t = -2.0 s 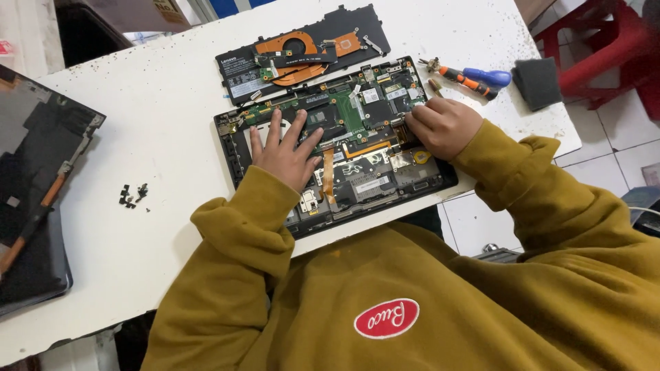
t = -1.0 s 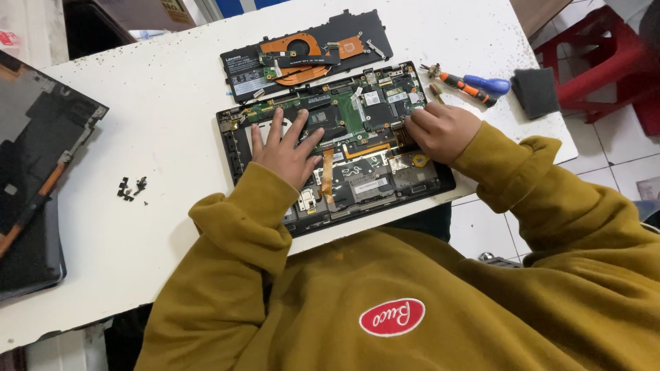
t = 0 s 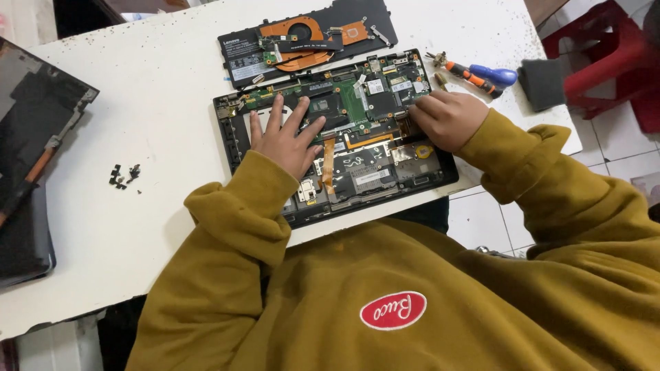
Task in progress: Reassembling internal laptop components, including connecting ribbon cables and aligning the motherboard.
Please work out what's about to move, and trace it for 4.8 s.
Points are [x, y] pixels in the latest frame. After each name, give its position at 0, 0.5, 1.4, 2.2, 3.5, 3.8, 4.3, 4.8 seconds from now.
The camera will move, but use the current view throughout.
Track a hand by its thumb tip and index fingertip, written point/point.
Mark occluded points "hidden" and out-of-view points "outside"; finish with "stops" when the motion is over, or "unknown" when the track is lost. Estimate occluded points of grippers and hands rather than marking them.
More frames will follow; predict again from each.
right hand: [413, 117]/[416, 115] [416, 122]/[417, 111] [413, 129]/[410, 118] [422, 122]/[426, 115] [411, 121]/[431, 116] [410, 121]/[429, 116] [412, 123]/[428, 118] [413, 120]/[430, 109]

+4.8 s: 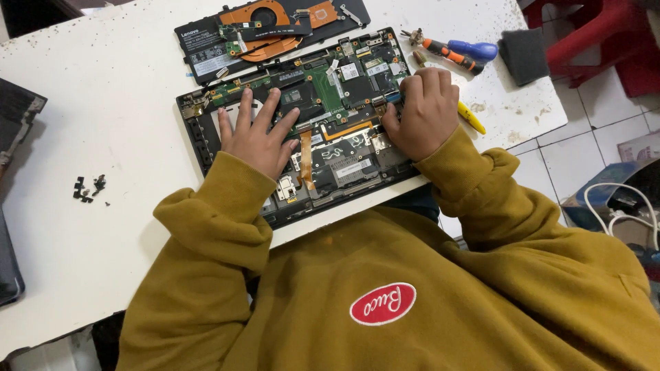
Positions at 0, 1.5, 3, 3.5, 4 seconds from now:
dark ribbon cable with blue tab: [392, 99] [390, 106] hidden [384, 127] [384, 127]
right hand: [392, 105]/[408, 93] [388, 109]/[394, 112] [386, 92]/[387, 100] [387, 92]/[387, 97] [381, 94]/[387, 97]

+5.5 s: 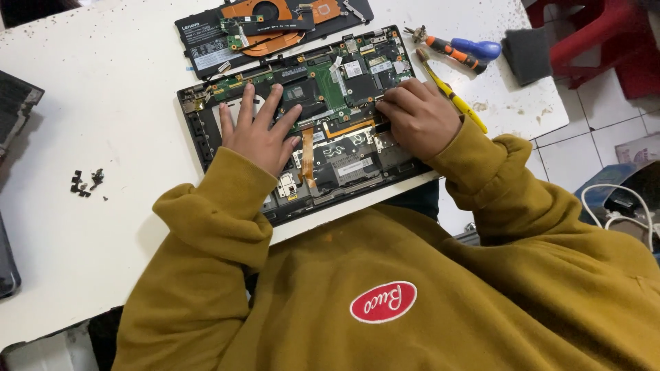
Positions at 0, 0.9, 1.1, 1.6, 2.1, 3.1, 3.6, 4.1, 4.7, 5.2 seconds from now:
dark ribbon cable with blue tab: [383, 122] hidden hidden hidden hidden hidden hidden hidden [393, 106] [387, 107]
right hand: [384, 115]/[377, 103] [378, 103]/[399, 97] [377, 104]/[398, 98] [380, 103]/[398, 102] [386, 108]/[399, 104] [384, 113]/[398, 106] [389, 113]/[399, 109] [385, 111]/[394, 104] [382, 112]/[395, 101] [377, 111]/[385, 96]

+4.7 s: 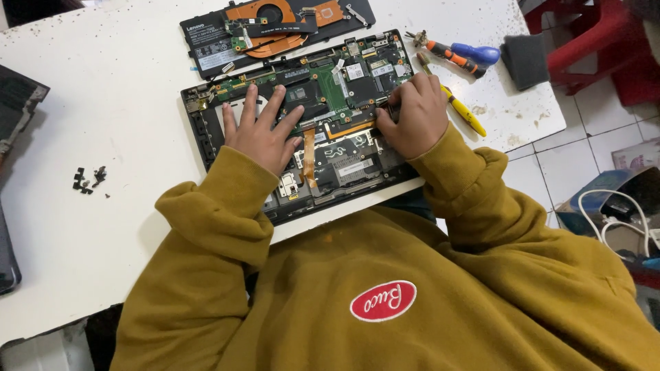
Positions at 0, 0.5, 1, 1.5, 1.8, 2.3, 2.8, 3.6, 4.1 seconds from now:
left hand: [297, 138]/[300, 111] [298, 139]/[300, 113] [298, 139]/[300, 113] [296, 139]/[299, 113] [296, 139]/[299, 113] [296, 138]/[297, 113] [293, 154]/[287, 132] [209, 122]/[203, 101] [247, 101]/[231, 90]
right hand: [382, 114]/[396, 104] [377, 113]/[385, 99] [377, 115]/[386, 115] [392, 119]/[390, 108] [426, 100]/[423, 87] [435, 108]/[433, 96] [447, 109]/[450, 98] [398, 72]/[393, 58] [393, 76]/[389, 69]

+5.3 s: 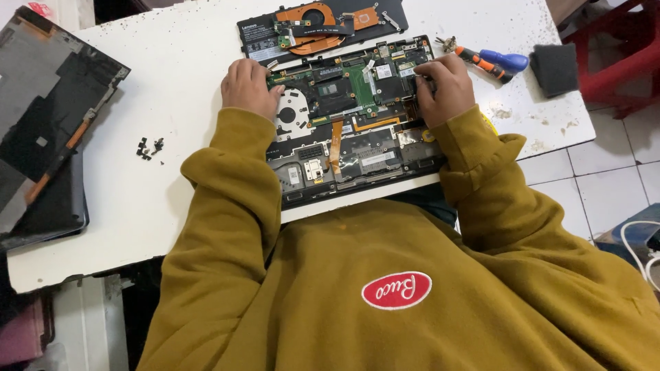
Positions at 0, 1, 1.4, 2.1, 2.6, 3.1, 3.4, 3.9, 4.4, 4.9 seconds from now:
right hand: [421, 77]/[417, 70] [419, 77]/[417, 71] [420, 78]/[418, 71] [339, 125]/[341, 119] [334, 118]/[336, 113] [335, 117]/[340, 117] [334, 115]/[342, 118] [334, 115]/[339, 115] [337, 109]/[338, 108] [339, 125]/[335, 127]

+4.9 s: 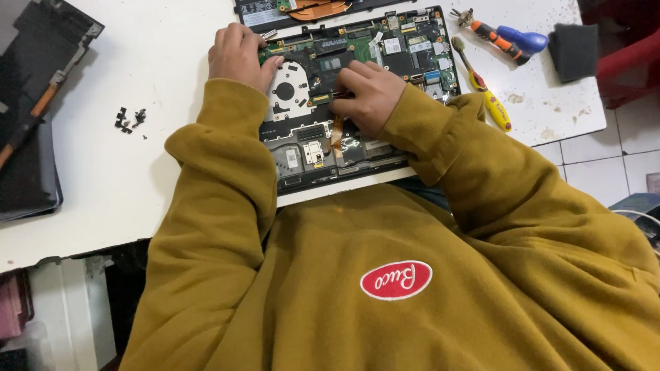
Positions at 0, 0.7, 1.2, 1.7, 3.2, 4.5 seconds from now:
right hand: [343, 104]/[339, 107] [342, 107]/[340, 109] [349, 135]/[325, 134] [342, 136]/[336, 137] [415, 23]/[416, 27] [416, 19]/[420, 22]

